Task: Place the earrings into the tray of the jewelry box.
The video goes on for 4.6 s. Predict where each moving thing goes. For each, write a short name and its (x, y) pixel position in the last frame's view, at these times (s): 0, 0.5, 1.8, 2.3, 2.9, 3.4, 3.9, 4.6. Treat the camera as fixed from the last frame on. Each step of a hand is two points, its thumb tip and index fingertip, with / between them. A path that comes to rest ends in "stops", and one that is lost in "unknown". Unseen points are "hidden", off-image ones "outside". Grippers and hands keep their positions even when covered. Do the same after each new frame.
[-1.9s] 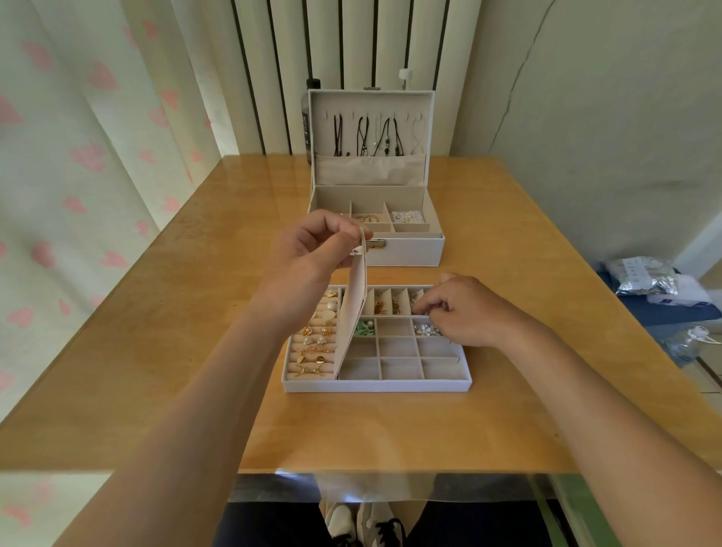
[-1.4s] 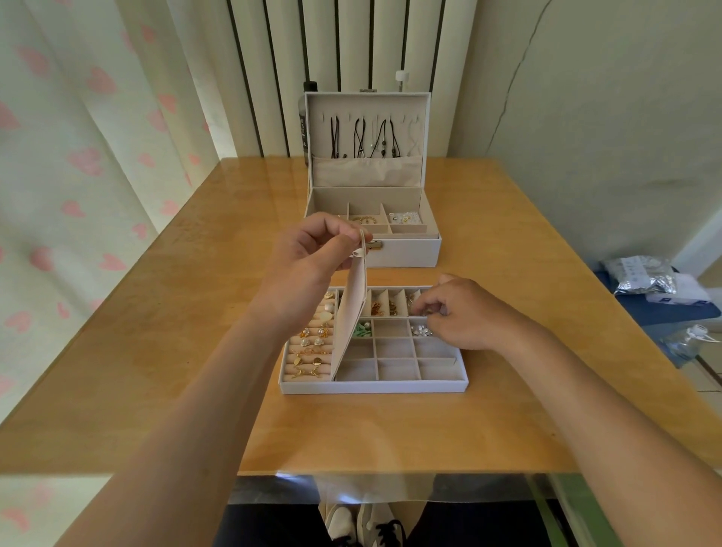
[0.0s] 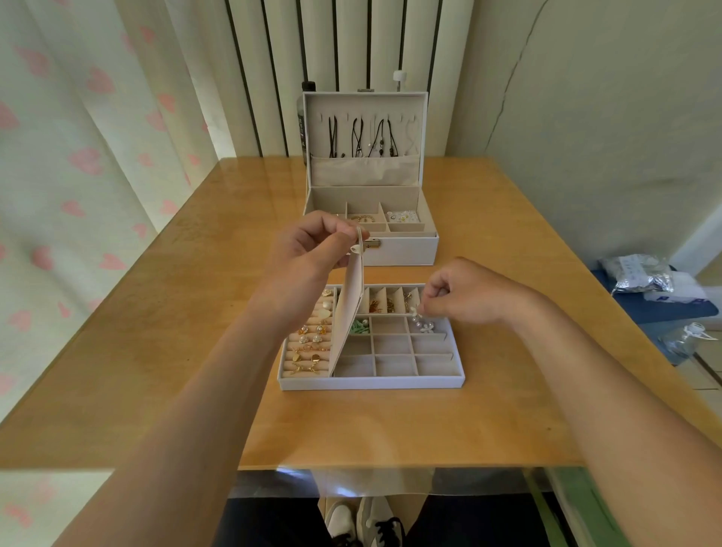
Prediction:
pearl cluster earring: (417, 318) (388, 325) (380, 328) (380, 328) (380, 328) (380, 328) (380, 328) hidden
pearl cluster earring: (426, 327) (426, 327) (401, 318) (390, 283) (395, 305) (389, 325) (389, 327) hidden
left hand: (357, 230)/(362, 235) (345, 229)/(347, 233) (349, 230)/(355, 234) (343, 228)/(346, 233) (346, 229)/(350, 234) (350, 230)/(353, 236) (370, 241)/(372, 243) (442, 330)/(444, 344)
right hand: (421, 309)/(434, 315) (385, 306)/(387, 314) (392, 301)/(406, 308) (388, 277)/(393, 280) (396, 292)/(399, 297) (403, 313)/(387, 328) (425, 291)/(407, 310) (453, 316)/(438, 308)

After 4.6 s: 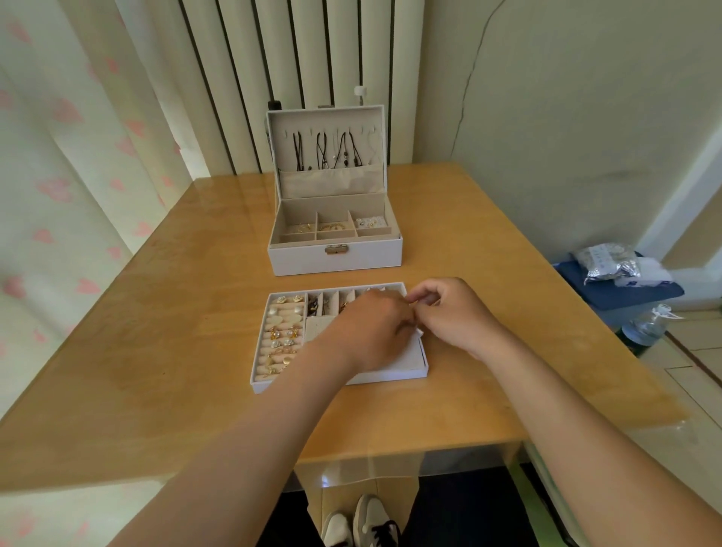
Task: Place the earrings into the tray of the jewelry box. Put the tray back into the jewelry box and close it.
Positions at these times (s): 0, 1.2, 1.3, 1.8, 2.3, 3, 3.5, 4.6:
white jewelry tray with cover flap: (338, 335) (338, 336) (338, 336) (338, 335) (340, 335) (342, 323) (343, 319) (346, 325)
left hand: (405, 324)/(410, 338) (408, 353)/(402, 318) (408, 353)/(401, 318) (383, 341)/(386, 312) (268, 311)/(272, 318) (266, 307)/(282, 308) (261, 305)/(274, 309) (274, 235)/(283, 221)
right hand: (416, 310)/(403, 304) (408, 317)/(408, 305) (412, 324)/(411, 306) (406, 314)/(409, 309) (400, 320)/(407, 310) (403, 302)/(400, 303) (412, 286)/(416, 303) (391, 224)/(380, 216)

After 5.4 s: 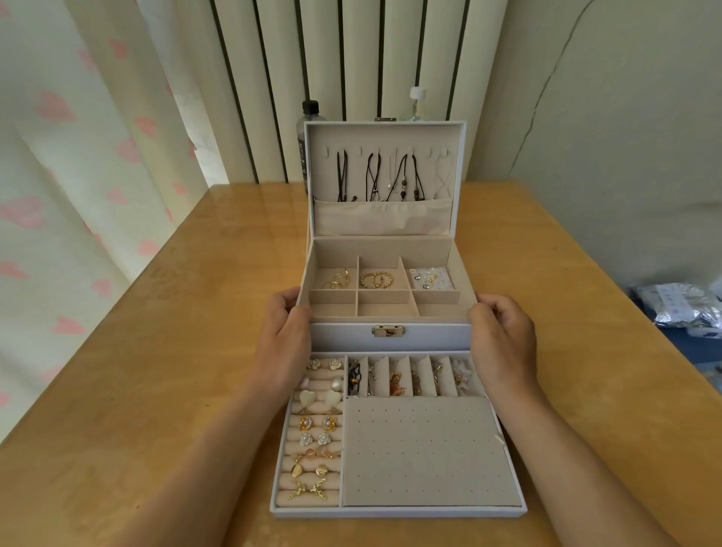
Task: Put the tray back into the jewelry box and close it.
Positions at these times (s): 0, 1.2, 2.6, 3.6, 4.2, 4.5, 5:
white jewelry tray with cover flap: (395, 430) (395, 430) (396, 398) (390, 285) stops
left hand: (301, 302)/(307, 287) (292, 319)/(291, 311) (271, 415)/(273, 420) (292, 286)/(304, 283) (296, 297)/(310, 295) (308, 287)/(301, 282) (311, 299)/(333, 284)
right hand: (477, 306)/(464, 293) (490, 324)/(498, 343) (505, 428)/(521, 431) (473, 288)/(480, 285) (479, 283)/(478, 290) (475, 288)/(482, 288) (467, 296)/(447, 292)

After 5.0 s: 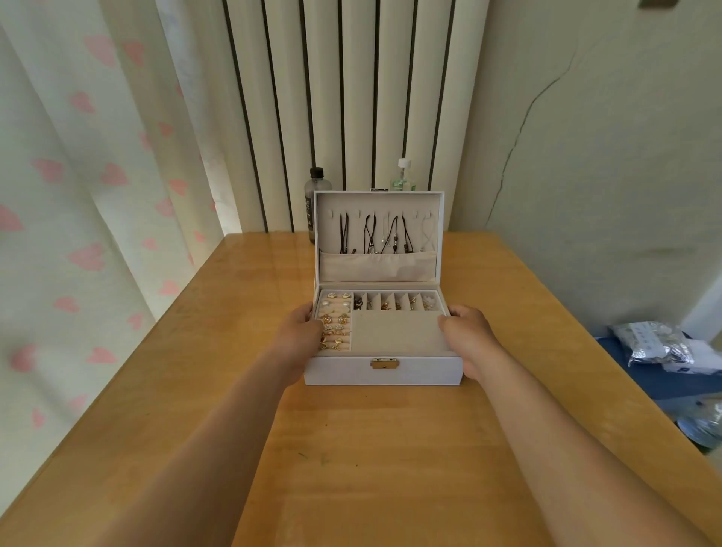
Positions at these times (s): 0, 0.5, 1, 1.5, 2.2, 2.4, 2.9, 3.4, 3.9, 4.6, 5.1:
white jewelry box with hinged lid: (381, 312) (382, 336) (388, 386) (389, 388) (389, 387) (389, 386) (392, 393) (398, 416) (399, 440) (396, 440) (393, 425)
white jewelry tray with cover flap: (381, 321) (383, 345) (388, 389) (389, 390) (391, 396) (391, 396) (391, 396) (391, 396) (391, 396) hidden hidden
left hand: (318, 327)/(336, 315) (315, 361)/(334, 341) (308, 435)/(332, 400) (300, 400)/(320, 406) (297, 325)/(282, 283) (309, 321)/(292, 279) (334, 325)/(309, 285) (272, 356)/(300, 336) (286, 393)/(298, 378) (314, 399)/(305, 344) (377, 399)/(372, 353)
right hand: (447, 324)/(431, 322) (456, 349)/(439, 348) (478, 408)/(463, 403) (465, 396)/(461, 406) (479, 263)/(453, 271) (478, 265)/(459, 280) (505, 273)/(472, 289) (539, 315)/(500, 330) (533, 377)/(490, 398) (486, 388)/(482, 389) (410, 387)/(410, 349)

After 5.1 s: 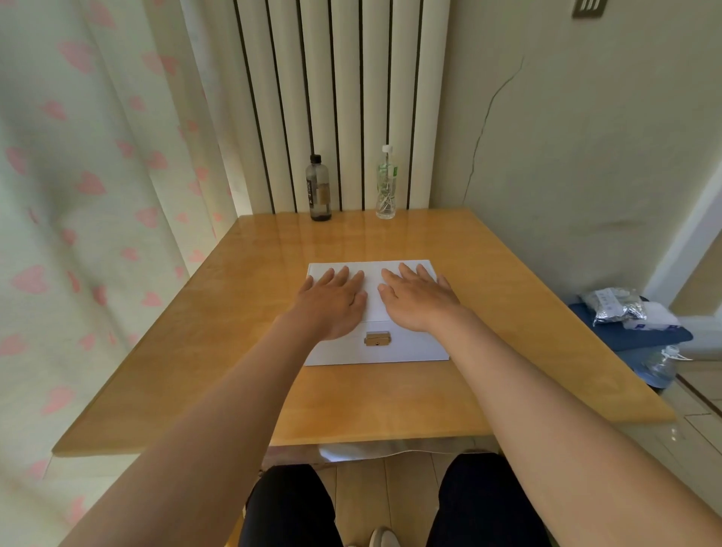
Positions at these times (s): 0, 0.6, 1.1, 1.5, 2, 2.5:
white jewelry box with hinged lid: (375, 312) (374, 312) (374, 312) (374, 312) (375, 310) (374, 291)
left hand: (363, 291)/(359, 269) (362, 292)/(359, 270) (367, 293)/(360, 271) (367, 293)/(360, 271) (320, 294)/(327, 304) (322, 275)/(331, 285)
right hand: (385, 284)/(387, 267) (384, 285)/(386, 267) (383, 286)/(386, 268) (384, 286)/(386, 268) (427, 288)/(420, 296) (423, 271)/(416, 278)

